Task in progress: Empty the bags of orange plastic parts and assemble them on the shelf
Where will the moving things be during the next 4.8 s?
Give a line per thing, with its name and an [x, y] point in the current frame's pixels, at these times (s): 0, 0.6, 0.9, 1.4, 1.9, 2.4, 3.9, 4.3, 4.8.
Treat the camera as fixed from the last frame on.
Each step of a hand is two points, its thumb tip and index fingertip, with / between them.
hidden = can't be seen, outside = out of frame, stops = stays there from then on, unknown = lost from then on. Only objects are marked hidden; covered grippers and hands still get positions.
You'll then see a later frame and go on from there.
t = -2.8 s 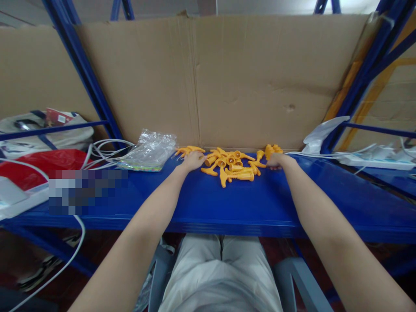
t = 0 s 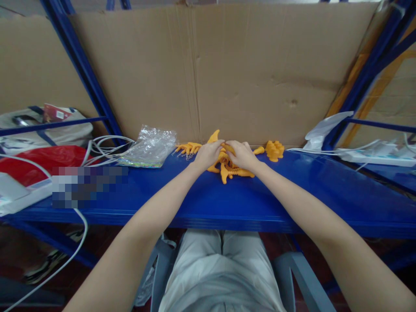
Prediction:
orange T-handle corkscrew: [214, 138] hidden hidden hidden [220, 149] stops
left hand: [219, 147]/[224, 142] [221, 147]/[223, 148] [218, 150]/[223, 151] [221, 151]/[222, 153] [224, 149]/[223, 151] [225, 150]/[222, 152] [225, 154]/[223, 158] stops

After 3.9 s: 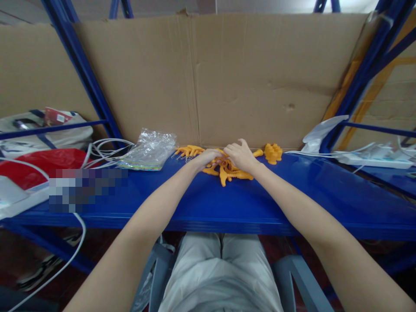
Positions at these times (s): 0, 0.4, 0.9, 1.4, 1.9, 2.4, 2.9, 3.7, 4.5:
orange T-handle corkscrew: [218, 155] [219, 155] [219, 154] [215, 156] [216, 155] [215, 154] [213, 154] [213, 153] [207, 144]
orange corkscrew sheath: [224, 153] [225, 154] [226, 155] [225, 152] [226, 155] [230, 152] [272, 135] hidden [279, 157]
left hand: [224, 157]/[222, 161] [221, 158]/[223, 158] [222, 157]/[222, 159] [225, 156]/[219, 156] [225, 158]/[220, 160] [223, 157]/[218, 159] [222, 156]/[216, 159] [221, 156]/[217, 159] [208, 145]/[208, 146]
right hand: [228, 154]/[224, 154] [229, 156]/[225, 155] [228, 156]/[225, 155] [227, 150]/[223, 152] [228, 155]/[224, 154] [232, 153]/[229, 152] [268, 137]/[269, 133] unknown

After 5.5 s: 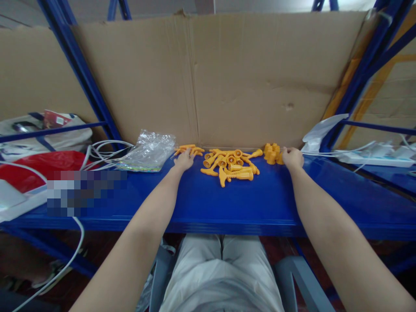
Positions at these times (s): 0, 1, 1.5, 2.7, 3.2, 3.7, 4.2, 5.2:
left hand: [193, 154]/[191, 149] [195, 156]/[194, 147] [211, 154]/[215, 145] [218, 153]/[222, 151] [216, 152]/[221, 151] stops
right hand: [283, 149]/[282, 151] [242, 154]/[233, 147] [241, 157]/[235, 155] [232, 148]/[230, 144] [229, 143]/[230, 145] [229, 147]/[229, 145] [229, 147]/[228, 146] [228, 150]/[224, 149]

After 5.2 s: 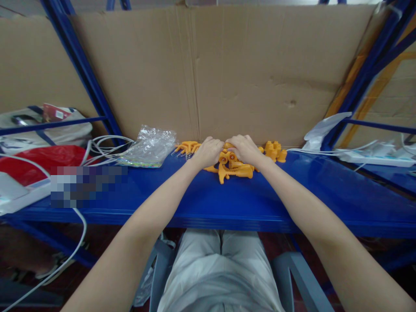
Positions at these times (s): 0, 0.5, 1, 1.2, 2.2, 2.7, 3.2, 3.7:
orange T-handle corkscrew: [220, 145] [220, 145] [216, 150] [216, 150] [219, 153] [215, 150] [210, 152] [203, 156]
orange corkscrew sheath: [228, 146] [227, 144] [224, 149] [223, 149] [226, 151] [223, 150] [220, 150] [218, 150]
left hand: [217, 150]/[221, 151] [221, 147]/[221, 152] [222, 152]/[216, 155] [219, 152]/[216, 156] [220, 153]/[219, 158] [220, 154]/[213, 157] [217, 155]/[209, 158] [216, 155]/[214, 159]
right hand: [229, 147]/[225, 146] [228, 144]/[224, 143] [227, 147]/[220, 146] [228, 147]/[219, 147] [229, 152]/[223, 150] [226, 151]/[221, 150] [223, 151]/[217, 149] [224, 149]/[217, 149]

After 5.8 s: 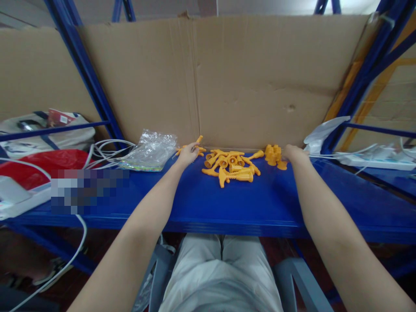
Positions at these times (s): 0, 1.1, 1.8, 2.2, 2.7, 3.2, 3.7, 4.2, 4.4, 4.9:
orange corkscrew sheath: hidden hidden hidden hidden [238, 163] [236, 163] [239, 145] [233, 142] [231, 145] [230, 151]
left hand: [198, 150]/[200, 145] [199, 160]/[200, 163] [203, 161]/[199, 156] [203, 161]/[200, 157] [204, 156]/[206, 159] [211, 158]/[210, 165] [211, 156]/[210, 162] [223, 149]/[227, 142] [220, 150]/[224, 148] [221, 152]/[223, 154]
right hand: [276, 153]/[278, 151] [281, 152]/[282, 149] [249, 160]/[244, 162] [250, 164]/[245, 166] [234, 170]/[233, 170] [235, 170]/[231, 171] [239, 151]/[232, 142] [234, 146]/[233, 139] [230, 148]/[231, 143] [228, 152]/[225, 150]

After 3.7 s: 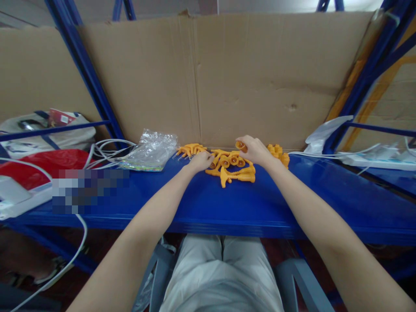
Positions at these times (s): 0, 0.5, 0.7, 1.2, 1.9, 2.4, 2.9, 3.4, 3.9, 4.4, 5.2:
orange T-handle corkscrew: hidden [217, 142] [218, 145] [220, 148] [222, 152] [220, 155] [220, 157] [213, 155] [213, 154] [207, 147] [193, 145]
orange corkscrew sheath: [240, 145] [234, 142] [232, 145] [231, 151] [230, 151] [228, 154] [230, 157] [257, 146] [277, 154] [276, 157] [270, 150]
left hand: [212, 156]/[211, 162] [224, 148]/[228, 142] [221, 150]/[225, 148] [222, 152]/[224, 153] [226, 152]/[226, 157] [224, 156]/[221, 161] [225, 159]/[226, 160] [215, 156]/[216, 157] [216, 155]/[216, 156] [208, 150]/[210, 149] [199, 152]/[198, 147]
right hand: [240, 151]/[233, 141] [235, 146]/[234, 139] [231, 148]/[232, 142] [229, 152]/[226, 150] [235, 149]/[228, 148] [231, 156]/[226, 154] [232, 159]/[227, 156] [257, 147]/[254, 144] [277, 164]/[274, 160] [274, 163]/[273, 161] [269, 153]/[270, 149]

